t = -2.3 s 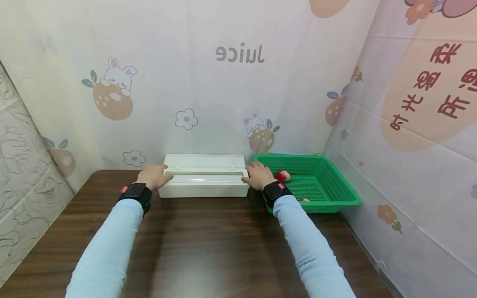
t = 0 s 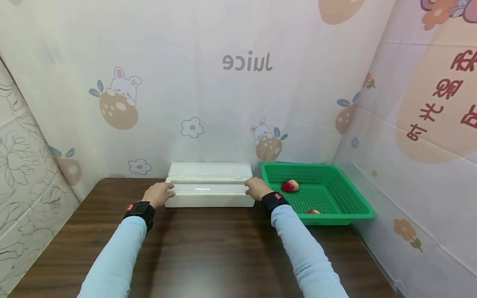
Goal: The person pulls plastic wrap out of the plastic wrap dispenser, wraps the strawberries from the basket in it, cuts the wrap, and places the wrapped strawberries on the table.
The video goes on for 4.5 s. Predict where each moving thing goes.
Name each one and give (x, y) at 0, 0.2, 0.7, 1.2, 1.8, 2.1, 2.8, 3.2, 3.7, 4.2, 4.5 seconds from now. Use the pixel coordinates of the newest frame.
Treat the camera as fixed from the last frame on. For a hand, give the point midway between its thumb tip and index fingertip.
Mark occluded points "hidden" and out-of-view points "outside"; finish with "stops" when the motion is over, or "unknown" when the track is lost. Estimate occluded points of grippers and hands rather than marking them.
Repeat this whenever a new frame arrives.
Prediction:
clear plastic wrap: (209, 190) (209, 190) (209, 190) (209, 189) (209, 188) (209, 187) (210, 186) (210, 184) (209, 181) stops
left hand: (180, 191) (181, 192) (181, 194) (180, 191) (179, 187) (179, 187) (182, 185) (181, 180) (180, 174) (178, 169) (177, 167)
right hand: (252, 191) (254, 195) (252, 195) (251, 192) (251, 188) (249, 189) (250, 186) (251, 182) (250, 177) (253, 172) (253, 169)

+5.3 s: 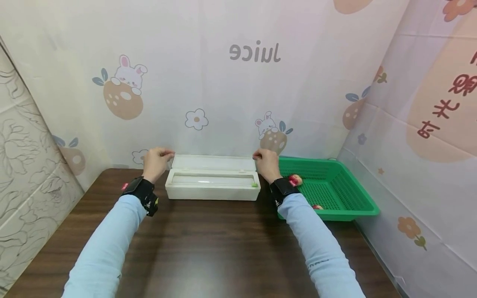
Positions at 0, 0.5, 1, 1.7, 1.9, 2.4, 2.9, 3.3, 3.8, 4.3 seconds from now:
clear plastic wrap: (214, 169) (213, 166) (213, 164) (213, 159) (213, 158) (212, 161) (211, 174) (210, 194) (207, 219) (208, 226)
left hand: (179, 153) (177, 148) (176, 141) (175, 131) (174, 129) (171, 137) (165, 163) (160, 200) (160, 239) (165, 253)
right hand: (261, 156) (262, 149) (263, 144) (264, 134) (264, 133) (267, 139) (268, 162) (265, 203) (260, 234) (257, 249)

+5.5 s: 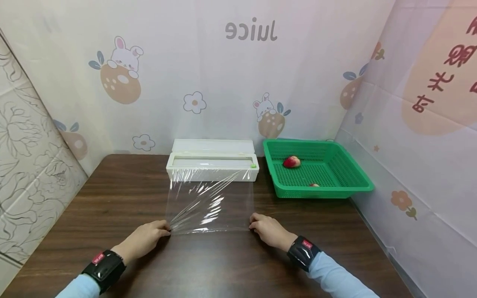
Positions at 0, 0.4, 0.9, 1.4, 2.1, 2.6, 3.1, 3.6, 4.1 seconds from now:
left hand: (171, 235) (170, 237) (170, 239) (167, 240) (166, 244) (171, 235) (202, 212) (210, 213) (209, 212)
right hand: (260, 232) (260, 235) (260, 235) (259, 235) (260, 236) (259, 234) (266, 209) (296, 151) (301, 149)

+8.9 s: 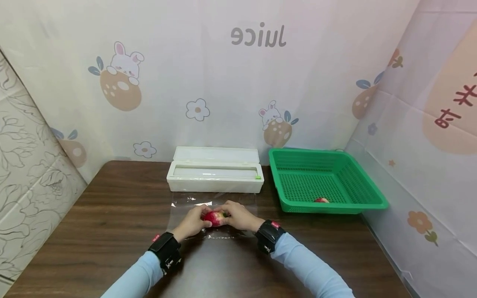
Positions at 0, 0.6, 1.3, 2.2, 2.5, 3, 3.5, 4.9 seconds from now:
left hand: (219, 220) (213, 226) (214, 239) (216, 225) (215, 224) (215, 223) (213, 223) (222, 220)

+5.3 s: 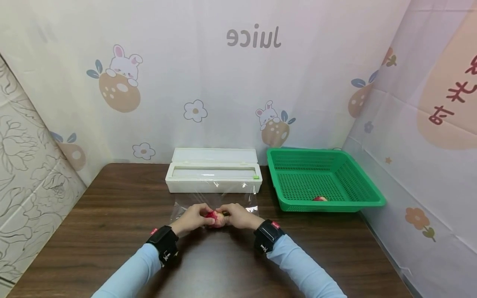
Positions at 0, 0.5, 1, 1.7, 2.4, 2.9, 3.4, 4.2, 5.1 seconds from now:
left hand: (221, 219) (220, 218) (220, 217) (218, 213) (190, 216) (183, 209) (215, 211) (224, 214) (223, 213)
right hand: (224, 218) (228, 208) (226, 225) (223, 218) (223, 218) (223, 217) (223, 216) (232, 214) (242, 217)

